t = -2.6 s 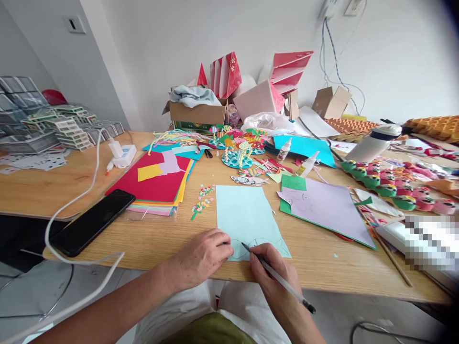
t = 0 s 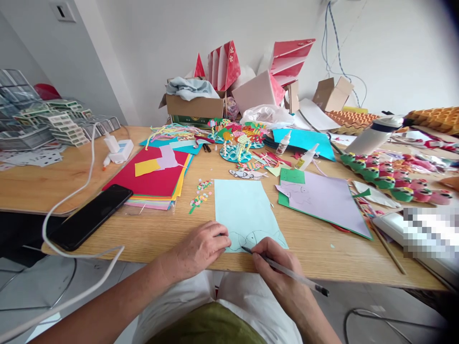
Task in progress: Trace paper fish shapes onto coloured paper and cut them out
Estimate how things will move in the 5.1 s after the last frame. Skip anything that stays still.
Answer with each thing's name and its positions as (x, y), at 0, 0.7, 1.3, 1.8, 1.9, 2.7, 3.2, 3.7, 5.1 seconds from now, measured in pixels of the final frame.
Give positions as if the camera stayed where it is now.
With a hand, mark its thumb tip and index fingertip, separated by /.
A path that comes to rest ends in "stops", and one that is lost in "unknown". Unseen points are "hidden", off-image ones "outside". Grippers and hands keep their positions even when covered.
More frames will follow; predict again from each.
clear pen with black ends: (285, 271) (275, 265) (285, 268) (286, 269) (287, 270) (282, 278) (274, 267) (276, 269) (282, 276)
right hand: (255, 255)/(256, 262) (249, 245)/(248, 250) (256, 255)/(257, 262) (256, 255)/(257, 263) (256, 254)/(257, 262) (255, 255)/(252, 256) (250, 247)/(247, 248) (250, 249)/(247, 254) (255, 253)/(253, 257)

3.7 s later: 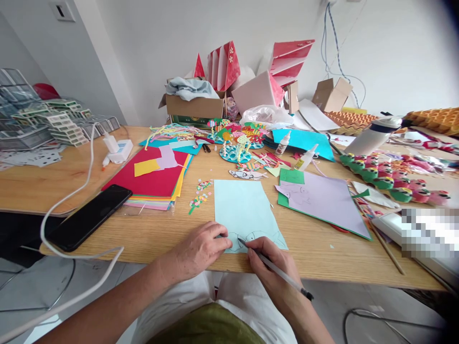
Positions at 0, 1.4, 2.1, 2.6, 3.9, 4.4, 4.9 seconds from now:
clear pen with black ends: (275, 269) (282, 277) stops

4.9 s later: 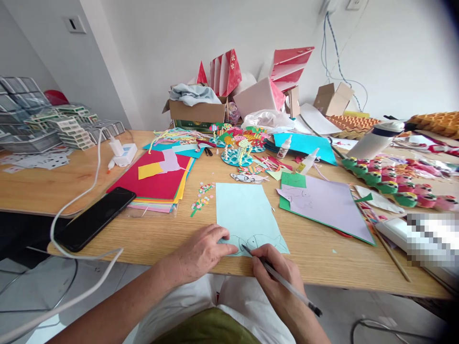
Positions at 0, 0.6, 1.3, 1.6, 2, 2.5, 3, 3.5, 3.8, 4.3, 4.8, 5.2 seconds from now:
clear pen with black ends: (282, 280) (283, 280) (283, 280) (294, 283) (317, 289) (321, 274) (304, 262) (306, 260) (301, 252) (298, 251) (310, 254) (321, 255)
light blue sheet with fish drawings: (247, 217) (247, 217) (247, 217) (247, 217) (247, 217) (247, 217) (247, 217) (247, 217) (247, 217) (246, 214) (245, 215) (260, 240)
left hand: (221, 251)/(236, 253) (222, 251)/(236, 252) (221, 251)/(236, 253) (222, 251)/(236, 253) (208, 238)/(223, 232) (205, 243)/(207, 222) (215, 228)/(214, 211) (206, 221)/(206, 206) (217, 222)/(216, 206) (221, 221)/(223, 205) (229, 213)/(230, 202) (236, 199)/(236, 190)
right hand: (256, 257)/(254, 263) (256, 257)/(254, 263) (255, 257)/(253, 262) (263, 257)/(261, 263) (296, 270)/(290, 262) (302, 259)/(301, 242) (289, 248)/(289, 236) (289, 247)/(289, 234) (286, 241)/(285, 229) (286, 238)/(284, 227) (302, 246)/(296, 228) (317, 241)/(322, 220)

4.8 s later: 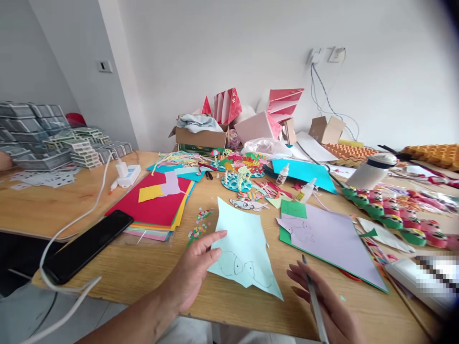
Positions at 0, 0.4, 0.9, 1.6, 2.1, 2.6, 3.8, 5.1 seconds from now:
clear pen with black ends: (314, 301) (326, 305) (365, 295) (415, 283) (420, 278) (397, 251) (257, 233) (270, 241)
light blue sheet with fish drawings: (242, 248) (258, 284) (311, 297) (323, 252) (342, 242) (317, 233) stops
left hand: (226, 248)/(228, 234) (231, 238)/(232, 227) (282, 240)/(285, 231) (279, 211)/(278, 204) (300, 234)/(298, 225) (274, 255)/(288, 255) (162, 227)/(170, 218) (165, 215)/(174, 214)
right hand: (304, 291)/(297, 266) (319, 286)/(324, 260) (349, 275)/(308, 266) (381, 262)/(374, 255) (394, 264)/(390, 257) (377, 250)/(374, 246) (266, 235)/(261, 231) (174, 215)/(168, 216)

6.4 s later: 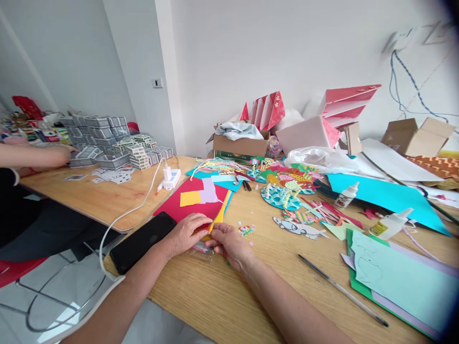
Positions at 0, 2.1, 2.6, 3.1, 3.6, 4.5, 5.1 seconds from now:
left hand: (207, 231)/(213, 223) (205, 228)/(209, 219) (202, 223)/(212, 218) (203, 225)/(213, 222) (204, 226)/(211, 221) (205, 226)/(211, 220) (199, 220)/(207, 212)

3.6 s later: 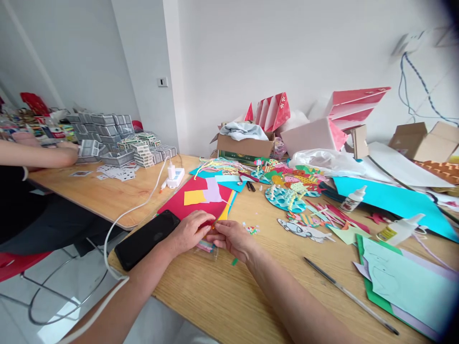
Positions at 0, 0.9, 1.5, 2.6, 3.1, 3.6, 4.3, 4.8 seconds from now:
left hand: (208, 225)/(216, 221) (210, 226)/(216, 219) (204, 220)/(212, 211) (200, 232)/(209, 223) (195, 224)/(203, 219) stops
right hand: (212, 225)/(211, 227) (209, 227)/(208, 224) (213, 230)/(214, 224) (215, 228)/(209, 230) (218, 227)/(214, 230) (228, 225)/(221, 228) (264, 209)/(259, 209) (238, 231)/(227, 219)

